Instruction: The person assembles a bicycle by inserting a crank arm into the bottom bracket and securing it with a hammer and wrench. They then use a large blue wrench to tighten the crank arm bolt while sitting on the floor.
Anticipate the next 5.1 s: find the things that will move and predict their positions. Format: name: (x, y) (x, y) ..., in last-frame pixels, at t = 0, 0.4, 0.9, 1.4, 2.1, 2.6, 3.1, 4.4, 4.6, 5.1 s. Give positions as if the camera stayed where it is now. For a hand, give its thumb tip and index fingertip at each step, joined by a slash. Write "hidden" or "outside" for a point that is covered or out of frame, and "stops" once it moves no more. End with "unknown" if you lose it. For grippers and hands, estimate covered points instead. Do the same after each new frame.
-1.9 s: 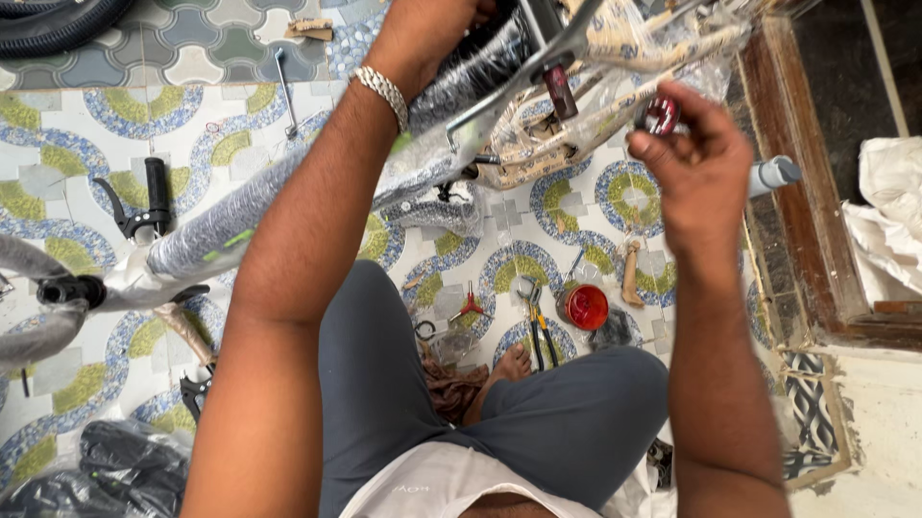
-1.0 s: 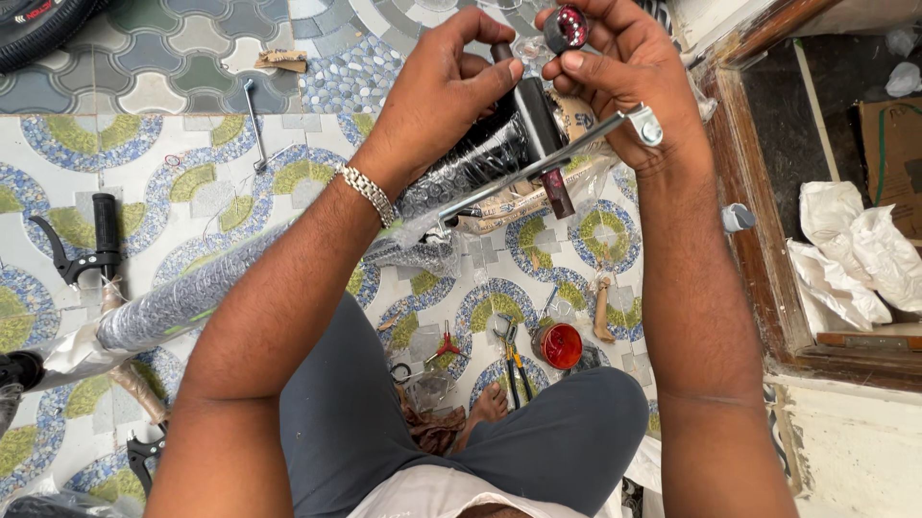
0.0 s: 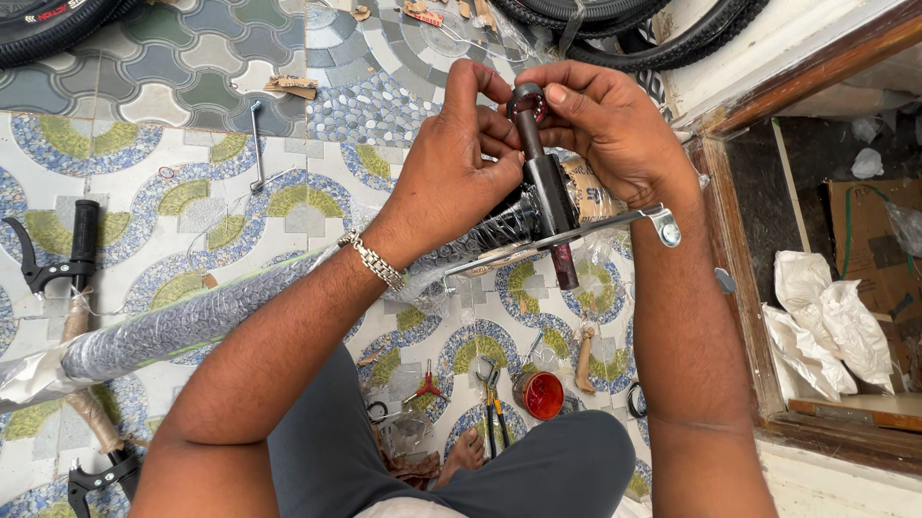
black bearing cup with greased balls: (527, 102) (523, 109) (525, 119) (525, 126) (529, 146) (529, 149) (531, 144) stops
left hand: (514, 156)/(496, 94) (512, 163)/(491, 105) (513, 165)/(492, 107) (515, 171)/(500, 118) (506, 146)/(493, 122) (529, 117)/(520, 101) (537, 132)/(537, 125) (536, 141)/(548, 93) (539, 144)/(548, 90) (529, 150)/(552, 73)
right hand: (553, 90)/(527, 83) (546, 104)/(522, 91) (552, 116)/(535, 99) (551, 122)/(533, 109) (550, 142)/(536, 130) (548, 142)/(540, 139) (578, 153)/(570, 139) (560, 264)/(573, 287) stops

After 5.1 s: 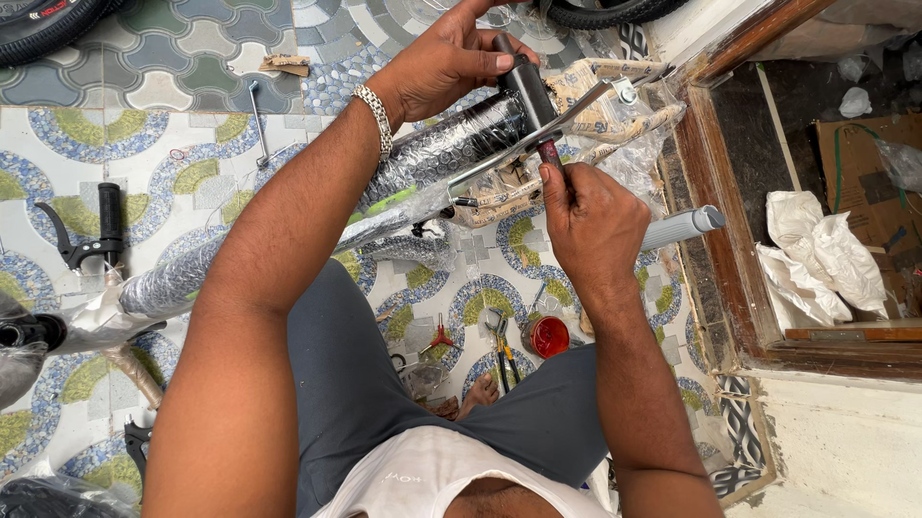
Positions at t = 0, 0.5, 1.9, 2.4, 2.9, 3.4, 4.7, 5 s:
left hand: (511, 68)/outside (515, 62)/outside (498, 41)/outside (494, 35)/(508, 9) (508, 46)/outside (506, 52)/(510, 3) (515, 50)/(527, 0) (513, 49)/outside

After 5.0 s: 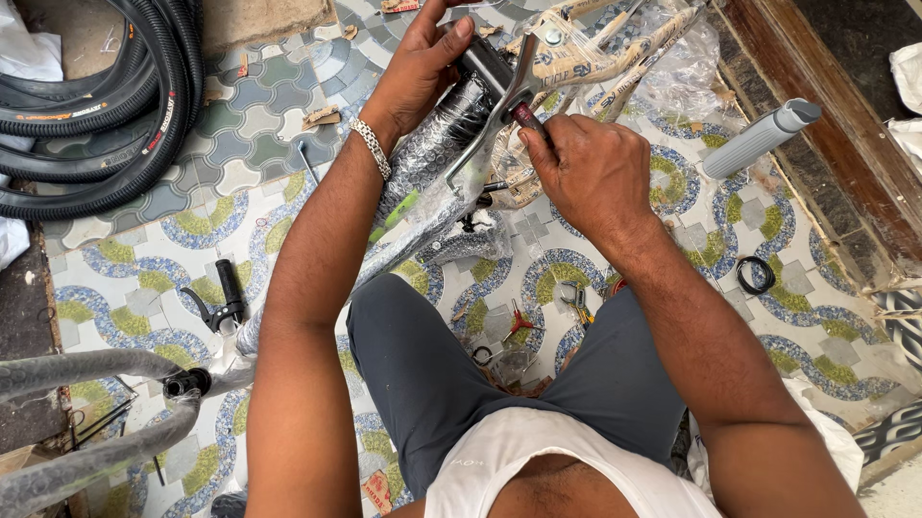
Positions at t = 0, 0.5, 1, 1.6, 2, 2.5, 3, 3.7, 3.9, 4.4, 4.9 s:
left hand: (468, 31)/outside (466, 31)/outside (476, 19)/(487, 20) (479, 20)/(489, 13) (469, 13)/(482, 21) (473, 29)/(468, 35) (481, 21)/(471, 49) (474, 19)/(483, 39) (476, 23)/(478, 47) (470, 20)/(476, 39) (483, 24)/(476, 48)

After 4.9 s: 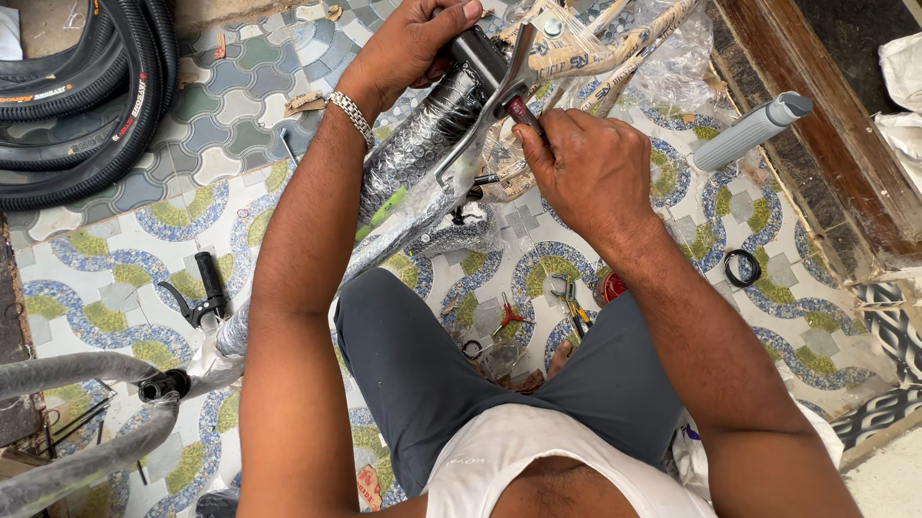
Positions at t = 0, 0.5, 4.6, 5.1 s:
dark steel bottom bracket axle: (498, 82) (500, 82) hidden (467, 35)
yellow and black handled pliers: (575, 309) (575, 309) (541, 348) (780, 448)
left hand: (473, 12)/(466, 37) (450, 29)/(465, 26) (414, 88)/(403, 75) (299, 155)/(254, 167)
right hand: (521, 130)/(549, 142) (519, 131)/(549, 143) (588, 353)/(588, 350) (904, 426)/(876, 404)

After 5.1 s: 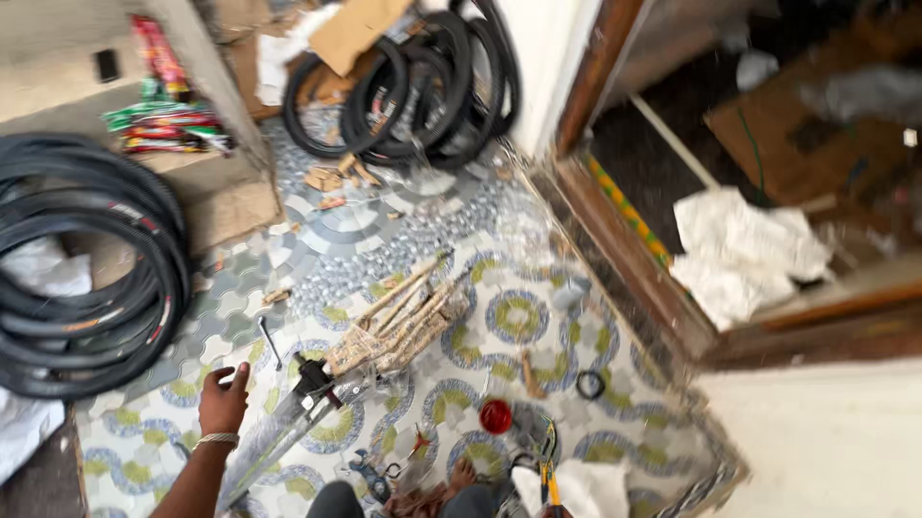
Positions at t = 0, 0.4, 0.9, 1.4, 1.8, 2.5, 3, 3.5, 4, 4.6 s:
yellow and black handled pliers: (549, 468) (468, 285) (375, 187) (362, 115) (379, 78) (334, 136) (331, 251) (334, 262) (333, 268) (336, 260)
left hand: (252, 364)/(235, 366) (396, 312)/(391, 294) (346, 184)/(346, 196) (340, 112)/(343, 126) (363, 79)/(366, 106) (313, 133)/(323, 141) (362, 263)/(359, 272) (405, 346)/(407, 357) (414, 319)/(416, 333) (422, 349)/(428, 360)
right hand: (533, 460)/(536, 448) (477, 342)/(479, 338) (400, 227)/(395, 222) (412, 149)/(401, 147) (438, 92)/(422, 96) (410, 156)/(382, 163) (369, 222)/(350, 246) (367, 235)/(350, 260) (366, 247)/(339, 251) (359, 240)/(349, 248)

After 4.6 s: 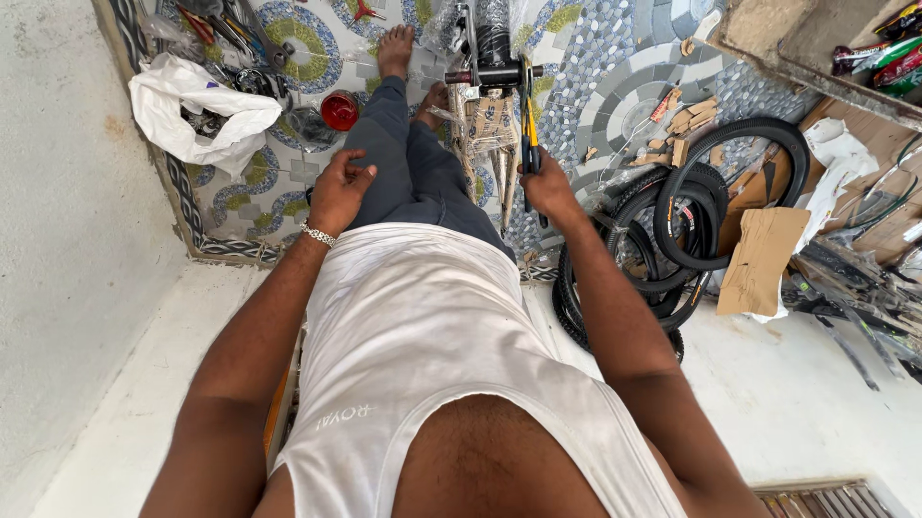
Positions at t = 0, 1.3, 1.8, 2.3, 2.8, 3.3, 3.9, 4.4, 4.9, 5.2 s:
yellow and black handled pliers: (530, 127) (526, 112) (530, 116) (536, 107) (528, 117) (534, 111) (529, 116) (529, 114) (538, 115) (528, 119)
left hand: (375, 169)/(362, 153) (339, 193)/(326, 180) (336, 191)/(323, 179) (328, 193)/(316, 180) (325, 197)/(311, 184) (329, 192)/(316, 179) (330, 187)/(316, 174) (330, 192)/(315, 180) (329, 188)/(316, 177) (326, 195)/(312, 183)
right hand: (525, 175)/(530, 148) (522, 166)/(523, 146) (522, 167)/(525, 149) (537, 146)/(538, 145) (525, 164)/(526, 139) (531, 157)/(534, 138) (527, 157)/(529, 140) (529, 166)/(527, 133) (539, 152)/(535, 141) (526, 163)/(526, 135)

